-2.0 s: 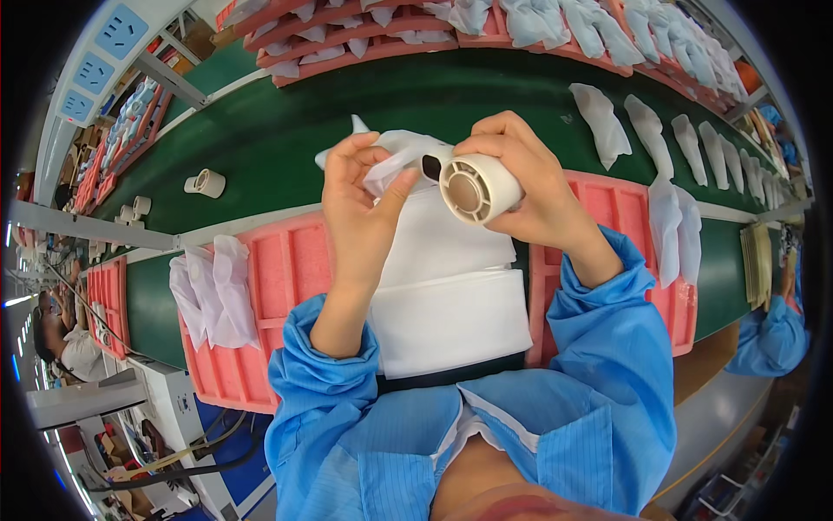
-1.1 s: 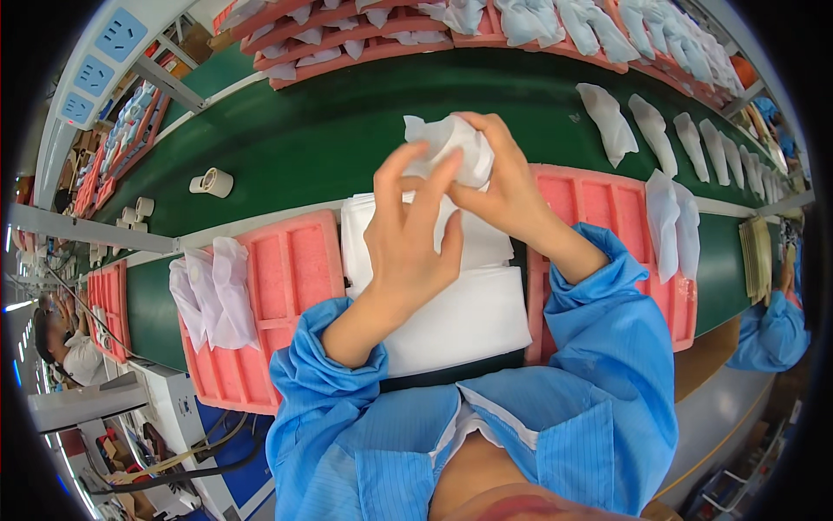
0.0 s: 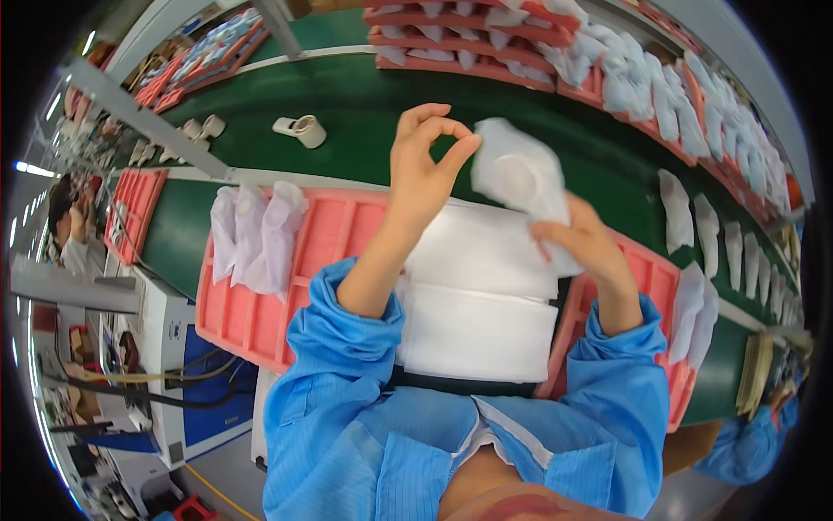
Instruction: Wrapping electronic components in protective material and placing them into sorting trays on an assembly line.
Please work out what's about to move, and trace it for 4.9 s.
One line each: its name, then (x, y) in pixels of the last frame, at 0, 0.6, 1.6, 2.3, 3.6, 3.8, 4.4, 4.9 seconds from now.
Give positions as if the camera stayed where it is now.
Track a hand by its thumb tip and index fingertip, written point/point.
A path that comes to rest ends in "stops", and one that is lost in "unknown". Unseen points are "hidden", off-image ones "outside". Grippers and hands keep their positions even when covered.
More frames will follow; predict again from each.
cream handheld fan: (523, 185) (641, 197) stops
white protective bag: (523, 182) (641, 197) stops
cream handheld fan: (302, 130) (367, 140) (567, 176) (600, 214) (553, 188) (553, 184) (534, 154) (596, 166)
white protective bag: hidden (488, 242) (488, 242) (525, 213) (553, 181) (550, 178) (533, 154) (596, 166)
left hand: (472, 142)/(457, 132) (381, 147)/(370, 122) (534, 250)/(529, 247) (512, 184)/(512, 192) (515, 209)/(506, 156) (525, 207)/(507, 171) (494, 170)/(486, 161) (522, 249)/(517, 239)
right hand: (539, 229)/(531, 208) (561, 182)/(578, 146) (542, 193)/(556, 147) (578, 241)/(570, 190) (515, 240)/(514, 191) (532, 215)/(544, 182) (547, 197)/(554, 173) (590, 177)/(595, 161)

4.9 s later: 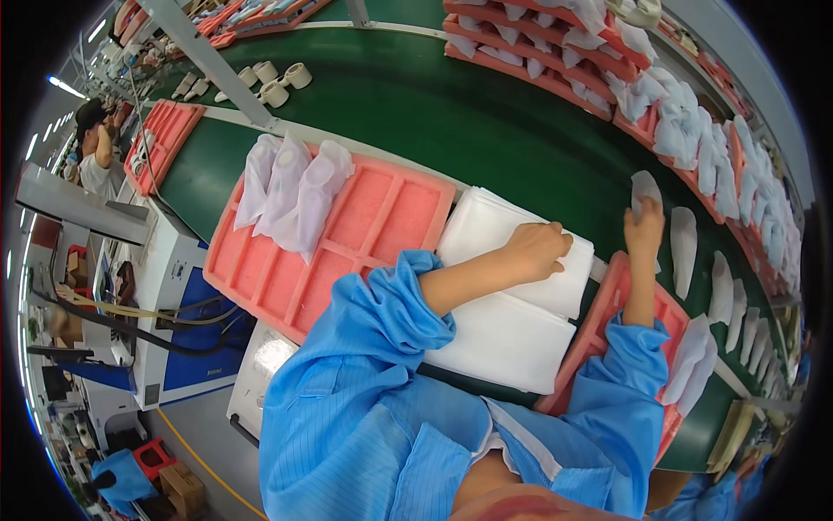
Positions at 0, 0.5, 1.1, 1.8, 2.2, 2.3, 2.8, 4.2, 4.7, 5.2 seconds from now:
cream handheld fan: (647, 202) (698, 271) stops
white protective bag: (647, 202) (698, 271) stops
cream handheld fan: (272, 94) (272, 94) (272, 94) (272, 94) (272, 94) (272, 94) (272, 94) (272, 94) (272, 94) (353, 111)
left hand: (557, 264)/(555, 253) (561, 272)/(556, 259) (541, 263)/(540, 250) (405, 229)/(403, 223) (402, 229)/(400, 222) (402, 229)/(399, 222) (400, 228)/(397, 222) (392, 240)/(389, 240) (327, 112)/(306, 86) (354, 110)/(349, 92)
right hand: (632, 211)/(641, 197) (604, 208)/(603, 203) (633, 216)/(633, 210) (625, 287)/(629, 279) (621, 288)/(625, 284) (619, 288)/(624, 286) (618, 286)/(622, 287) (612, 301)/(617, 294) (620, 326)/(622, 316) (617, 326)/(619, 315)

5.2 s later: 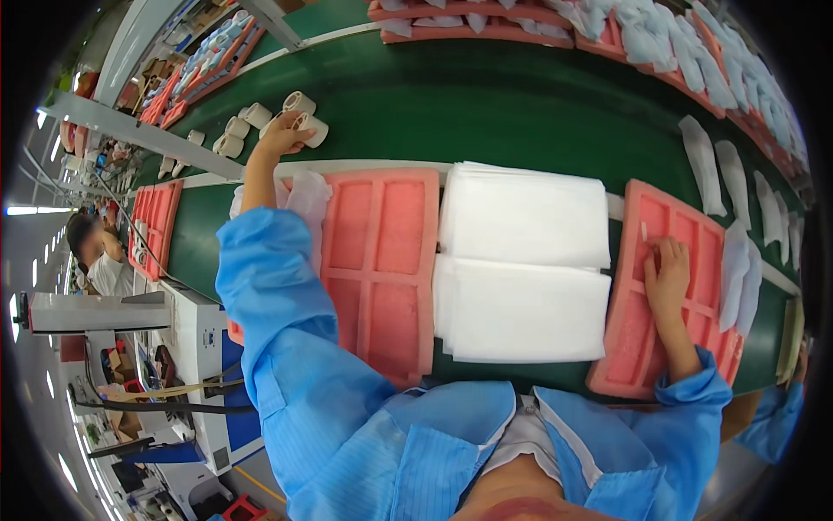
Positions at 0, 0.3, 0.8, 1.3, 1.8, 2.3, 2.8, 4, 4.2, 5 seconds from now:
cream handheld fan: (308, 132) (394, 105) (596, 153) (623, 168) (615, 125) (607, 136) (665, 158) (639, 142) (603, 164) (597, 119)
white protective bag: hidden hidden hidden hidden (569, 215) (581, 229) (581, 184) (627, 133) (582, 151) (607, 122)
left hand: (313, 130)/(303, 114) (373, 106)/(371, 74) (545, 145)/(542, 94) (592, 182)/(585, 116) (580, 173)/(572, 157) (587, 222)/(581, 213) (570, 145)/(567, 150) (588, 194)/(621, 154) (584, 172)/(594, 109) (576, 147)/(560, 134)
right hand: (655, 256)/(654, 244) (647, 250)/(649, 239) (635, 249)/(639, 238) (640, 199)/(649, 167) (597, 146)/(600, 113) (596, 143)/(605, 122) (672, 194)/(666, 125) (597, 150)/(628, 107) (573, 186)/(603, 114) (575, 167)/(590, 133)

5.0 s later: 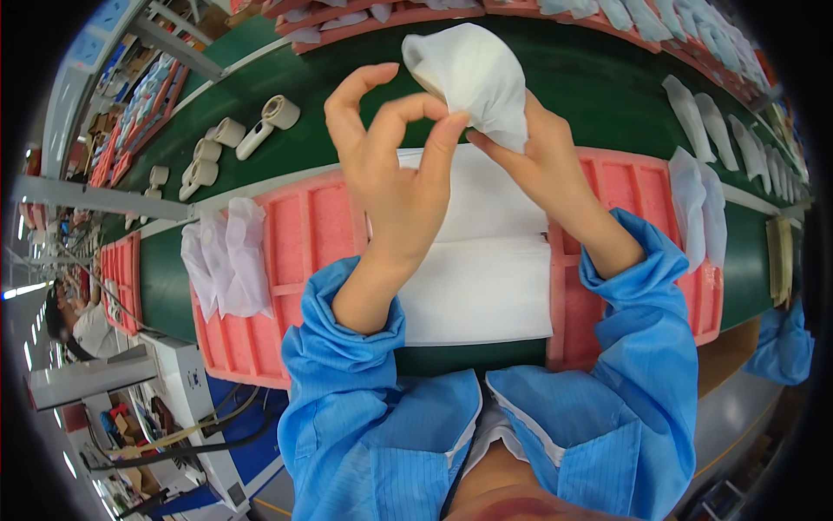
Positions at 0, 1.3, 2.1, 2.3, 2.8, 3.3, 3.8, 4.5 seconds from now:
cream handheld fan: (466, 81) (697, 130) stops
white protective bag: (475, 81) (697, 130) stops
cream handheld fan: (272, 121) (491, 100) (587, 93) (552, 110) (500, 127) (485, 137) (480, 134) (430, 124)
white protective bag: hidden (432, 185) (453, 170) (444, 126) (395, 109) (408, 97) (438, 98) (411, 107)
left hand: (457, 116)/(434, 109) (519, 188)/(509, 172) (454, 117)/(455, 122) (415, 101)/(422, 105) (389, 98)/(405, 101) (387, 96)/(402, 98) (467, 138)/(465, 137) (469, 148)/(437, 80)
right hand: (475, 136)/(486, 98) (486, 122)/(492, 81) (591, 125)/(583, 51) (558, 149)/(539, 79) (488, 160)/(500, 94) (468, 162)/(490, 102) (466, 154)/(481, 68) (460, 180)/(472, 79)

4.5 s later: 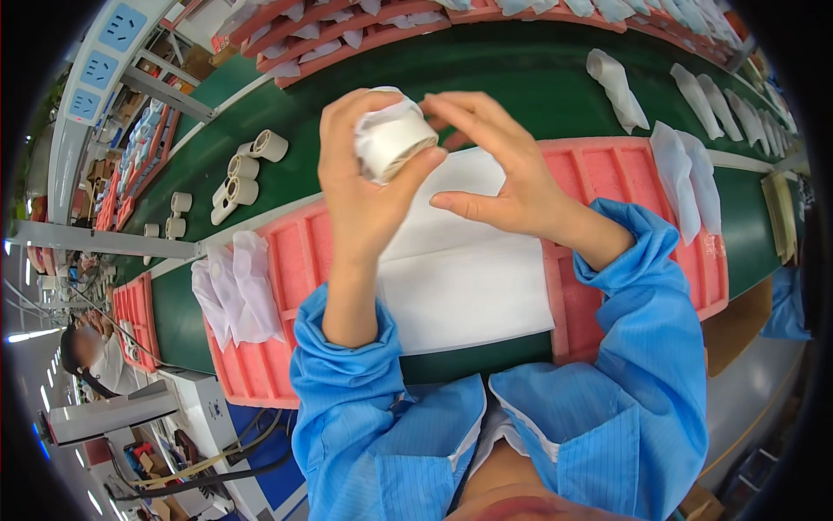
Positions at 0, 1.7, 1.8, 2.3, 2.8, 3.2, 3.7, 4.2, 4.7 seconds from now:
cream handheld fan: (397, 141) (575, 78) stops
white protective bag: (388, 128) (546, 75) stops
cream handheld fan: (267, 146) (284, 136) (286, 139) (468, 101) (481, 95) (545, 63) (499, 133) (454, 162) (443, 137)
white protective bag: hidden (440, 197) (440, 197) (440, 197) (482, 191) (453, 191) (419, 133) (356, 100) (411, 118)
left hand: (441, 157)/(400, 100) (302, 142)/(290, 116) (304, 144)/(292, 120) (467, 123)/(440, 93) (498, 184)/(488, 177) (470, 154)/(470, 158) (397, 123)/(408, 126) (378, 121)/(374, 118) (458, 161)/(449, 150)
right hand: (438, 188)/(432, 93) (489, 110)/(476, 70) (480, 115)/(467, 74) (461, 124)/(463, 80) (480, 114)/(481, 73) (575, 92)/(554, 32) (517, 161)/(487, 108) (459, 176)/(448, 129) (450, 160)/(426, 87)

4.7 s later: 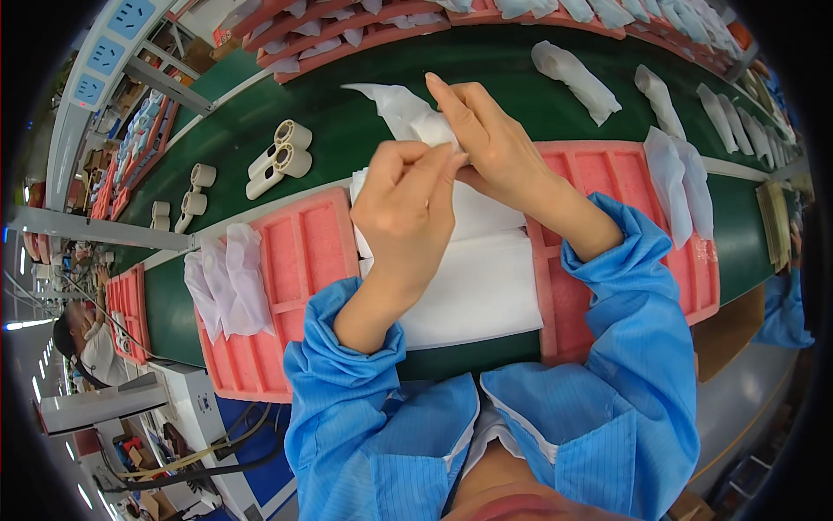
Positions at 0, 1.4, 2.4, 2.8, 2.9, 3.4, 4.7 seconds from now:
cream handheld fan: (440, 133) (419, 116) (507, 70) (543, 85) stops
white protective bag: (410, 115) (442, 113) (504, 67) (543, 85) stops
cream handheld fan: (285, 167) (285, 167) (318, 148) (386, 127) (440, 134) (473, 107) (453, 153)
white protective bag: hidden hidden (436, 206) (436, 206) (436, 206) (436, 206) (433, 129)
left hand: (454, 157)/(446, 146) (443, 160)/(414, 152) (346, 149)/(313, 127) (398, 147)/(372, 111) (439, 151)/(409, 106) (503, 198)/(487, 182) (421, 144)/(418, 136)
right hand: (446, 158)/(426, 84) (444, 159)/(452, 113) (523, 98)/(519, 65) (442, 146)/(435, 86) (442, 151)/(430, 95) (467, 128)/(470, 82) (461, 160)/(422, 104)

